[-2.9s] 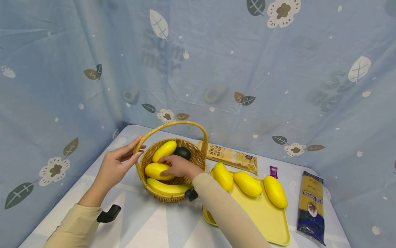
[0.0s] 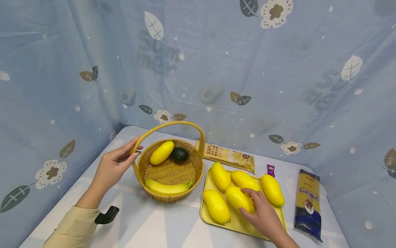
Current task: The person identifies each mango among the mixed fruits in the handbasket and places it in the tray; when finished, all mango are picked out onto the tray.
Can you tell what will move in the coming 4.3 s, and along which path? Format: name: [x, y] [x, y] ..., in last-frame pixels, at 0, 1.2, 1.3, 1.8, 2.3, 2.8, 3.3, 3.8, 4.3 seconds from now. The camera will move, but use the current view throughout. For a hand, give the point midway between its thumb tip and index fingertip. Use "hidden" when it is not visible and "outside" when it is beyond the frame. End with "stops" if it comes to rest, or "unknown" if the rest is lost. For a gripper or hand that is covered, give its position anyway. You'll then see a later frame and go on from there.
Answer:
yellow mango: [239, 200] [245, 207] [246, 207] [245, 207] [242, 207] stops
right hand: [237, 200] [242, 207] [243, 206] [240, 201] [228, 191] [212, 180] [195, 169] [177, 154] [165, 148]

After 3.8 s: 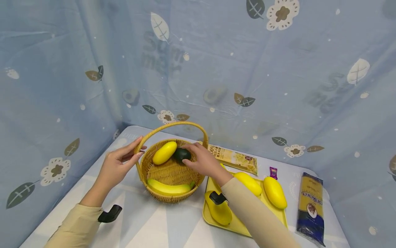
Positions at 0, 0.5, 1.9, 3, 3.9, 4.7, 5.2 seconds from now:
yellow mango: [165, 153] [164, 153] [159, 159] [158, 163] [163, 164] [184, 163] [210, 172]
right hand: [180, 154] [168, 149] [157, 157] [154, 163] [159, 164] [181, 162] [207, 172]

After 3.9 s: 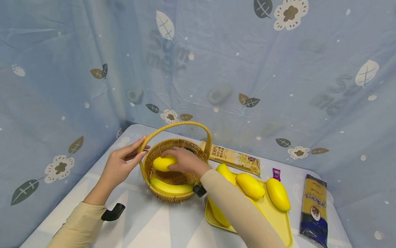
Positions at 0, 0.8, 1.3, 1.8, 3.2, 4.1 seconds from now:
yellow mango: [166, 163] [187, 163] [214, 173] [253, 188] [280, 222] [281, 224]
right hand: [162, 163] [185, 162] [211, 172] [251, 188] [277, 219] [280, 221]

